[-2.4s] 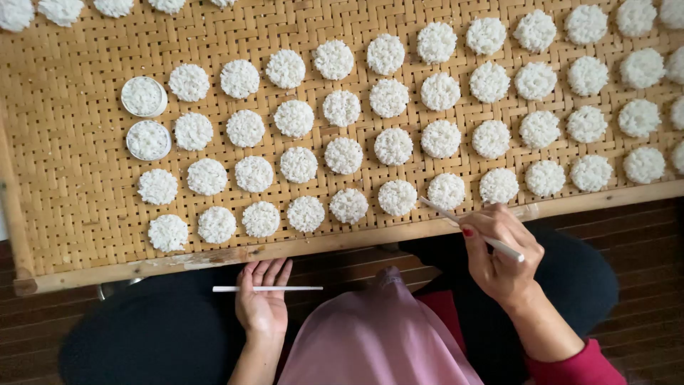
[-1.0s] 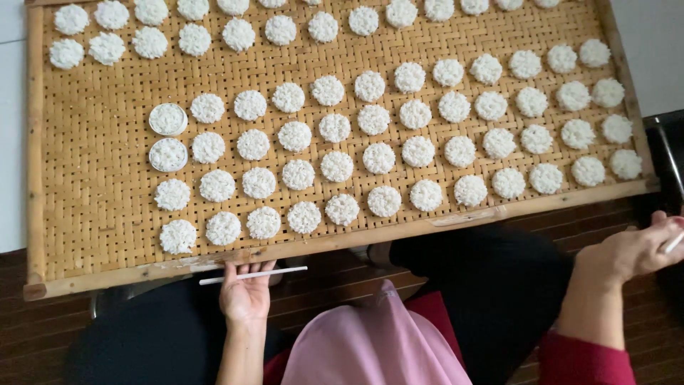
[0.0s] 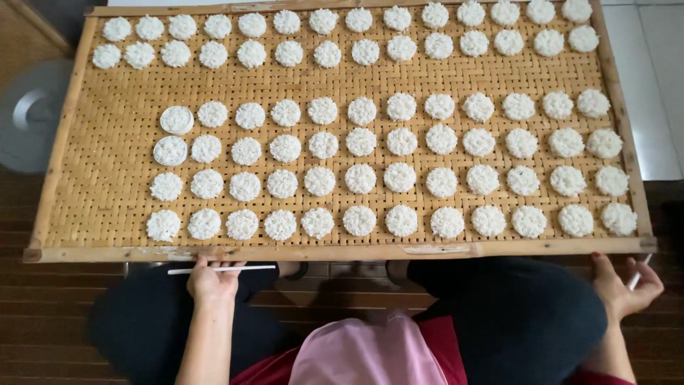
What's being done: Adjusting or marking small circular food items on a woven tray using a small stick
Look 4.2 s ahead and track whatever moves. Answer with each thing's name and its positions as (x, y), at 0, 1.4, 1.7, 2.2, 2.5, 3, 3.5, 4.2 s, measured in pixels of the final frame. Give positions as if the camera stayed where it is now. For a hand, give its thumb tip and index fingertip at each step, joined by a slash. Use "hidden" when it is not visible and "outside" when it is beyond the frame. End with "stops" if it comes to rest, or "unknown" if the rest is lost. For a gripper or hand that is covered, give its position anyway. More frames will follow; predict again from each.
woven bamboo tray of rice cakes: (342, 120) (327, 96) stops
white chopstick: (221, 269) (288, 297) (288, 296) (287, 294) (285, 295) (292, 315) (320, 186) (291, 164)
white chopstick: (639, 273) (422, 91) (431, 86) (429, 84) (436, 81) (440, 68) (456, 83) (479, 85)
left hand: (199, 257)/(210, 255) (273, 282)/(281, 273) (275, 282)/(281, 274) (274, 279)/(282, 272) (272, 279)/(278, 273) (292, 296)/(305, 296) (322, 173)/(342, 157) (286, 148)/(301, 134)
right hand: (602, 256)/(639, 265) (421, 87)/(415, 89) (431, 83)/(424, 84) (431, 81)/(424, 83) (438, 76)/(428, 80) (445, 63)/(435, 66) (463, 76)/(453, 80) (487, 76)/(473, 81)

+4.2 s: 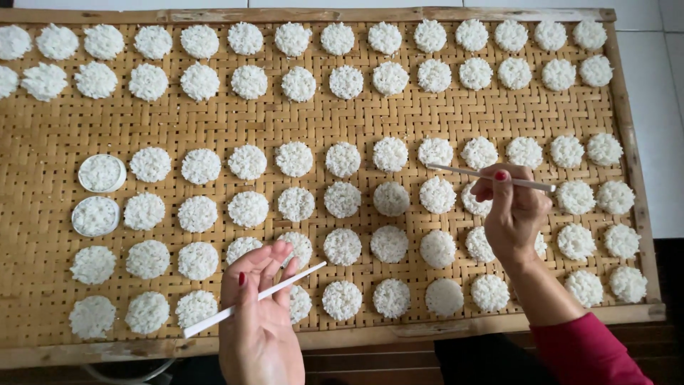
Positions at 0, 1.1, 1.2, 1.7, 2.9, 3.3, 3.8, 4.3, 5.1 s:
white chopstick: (255, 298) (264, 291) (265, 291) (264, 293) (266, 295) (264, 295) (266, 296) stops
white chopstick: (491, 176) (460, 155) (450, 156) (446, 151) (488, 137) (501, 149) (479, 137) (490, 156) (490, 177)
right hand: (501, 169)/(484, 171) (466, 152)/(453, 150) (455, 152)/(444, 153) (451, 150)/(442, 148) (496, 124)/(480, 133) (523, 137)/(503, 148) (484, 127)/(472, 135) (497, 145)/(483, 154) (499, 165)/(484, 176)

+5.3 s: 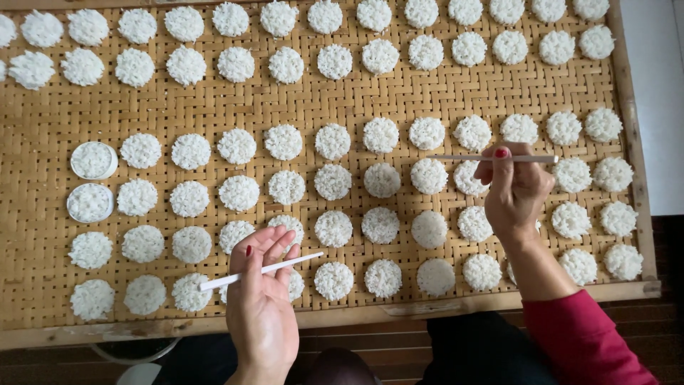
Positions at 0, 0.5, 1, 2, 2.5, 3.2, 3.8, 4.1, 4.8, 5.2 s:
white chopstick: (493, 158) (487, 164) (479, 166) (473, 168) (486, 169) (500, 186) (490, 192) (452, 196) stops
right hand: (503, 146)/(486, 153) (492, 154)/(476, 160) (487, 156)/(472, 163) (480, 159)/(467, 168) (493, 158)/(478, 165) (508, 177)/(494, 183) (498, 184)/(482, 189) (455, 190)/(446, 192) stops

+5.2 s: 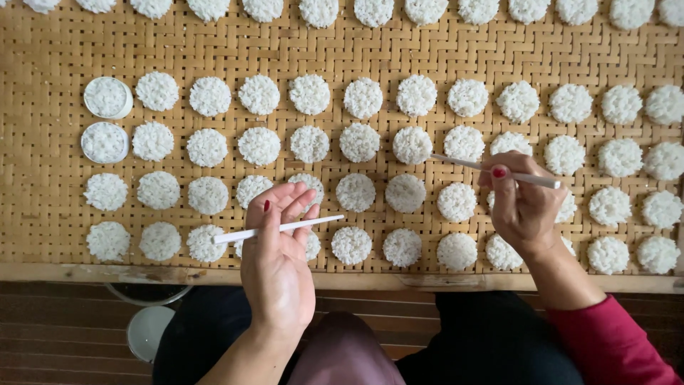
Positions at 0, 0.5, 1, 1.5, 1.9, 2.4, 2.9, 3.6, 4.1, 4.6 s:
white chopstick: (279, 228) (276, 229) (276, 229) (277, 228) (278, 227) (278, 226) (277, 226) (285, 231) (295, 231) (298, 232)
white chopstick: (495, 170) (475, 193) (514, 205) (524, 210) (548, 212) (512, 260) (502, 266) (507, 260) (502, 259) (505, 253)
left hand: (273, 208)/(294, 189) (271, 209)/(291, 189) (269, 208)/(288, 188) (272, 206)/(290, 187) (273, 206)/(289, 186) (269, 203)/(287, 187) (267, 203)/(286, 186) (277, 212)/(296, 189) (289, 210)/(307, 191) (289, 210)/(310, 191)
right hand: (498, 161)/(487, 163) (475, 186)/(469, 191) (525, 195)/(505, 200) (536, 198)/(514, 205) (563, 205)/(538, 210) (512, 257)/(501, 266) (498, 262)/(491, 262) (508, 255)/(500, 270) (499, 250)/(491, 254) (505, 244)/(496, 249)

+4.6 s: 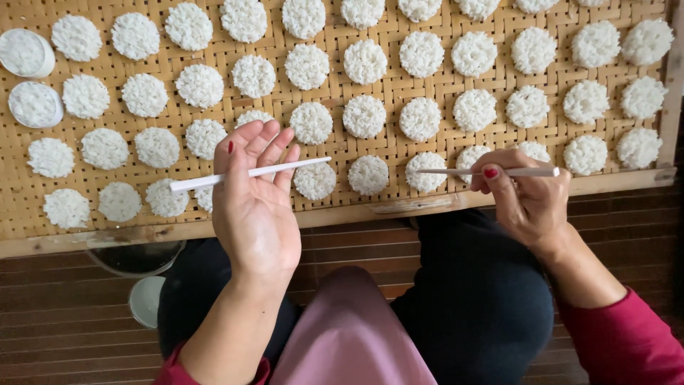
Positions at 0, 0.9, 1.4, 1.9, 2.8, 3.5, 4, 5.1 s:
white chopstick: (486, 171) (483, 168) (562, 177) (551, 165) (570, 198) (565, 176) (552, 166) (550, 162)
right hand: (486, 161)/(477, 168) (485, 160)/(473, 168) (578, 167)/(556, 171) (560, 155)/(545, 158) (580, 190)/(563, 192) (569, 166)/(558, 168) (558, 157)/(546, 159) (558, 150)/(545, 156)

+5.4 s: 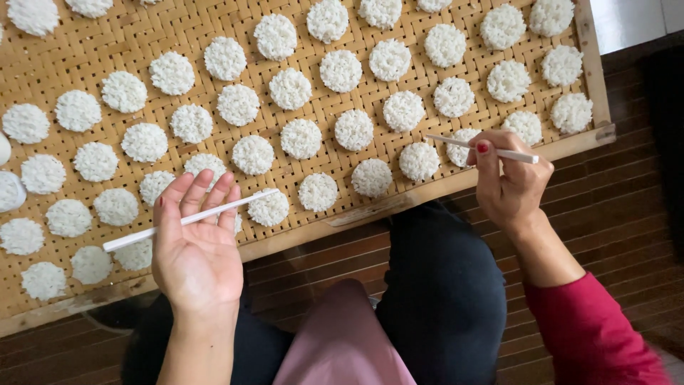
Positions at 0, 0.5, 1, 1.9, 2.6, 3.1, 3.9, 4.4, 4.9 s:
woven bamboo tray of rice cakes: (305, 40) (305, 40) (305, 40) (305, 40) (305, 40) (305, 40) (305, 40) (305, 40) (313, 53)
white chopstick: (189, 219) (191, 220) (190, 221) (191, 222) (193, 221) (193, 221) (252, 302) (271, 298) (260, 281)
white chopstick: (481, 147) (475, 146) (486, 151) (500, 167) (501, 171) (506, 190) (529, 171) (550, 176) (631, 98)
left hand: (164, 198)/(186, 178) (166, 202)/(187, 179) (166, 200)/(188, 180) (164, 203)/(188, 183) (166, 202)/(190, 181) (165, 202)/(191, 181) (262, 278)/(285, 268) (259, 285)/(259, 268) (235, 258)/(240, 253)
right hand: (484, 136)/(473, 141) (476, 136)/(469, 142) (486, 139)/(479, 143) (501, 157)/(491, 164) (502, 160)/(488, 165) (510, 179)/(498, 186) (536, 166)/(522, 165) (554, 173)/(542, 170) (619, 112)/(620, 96)

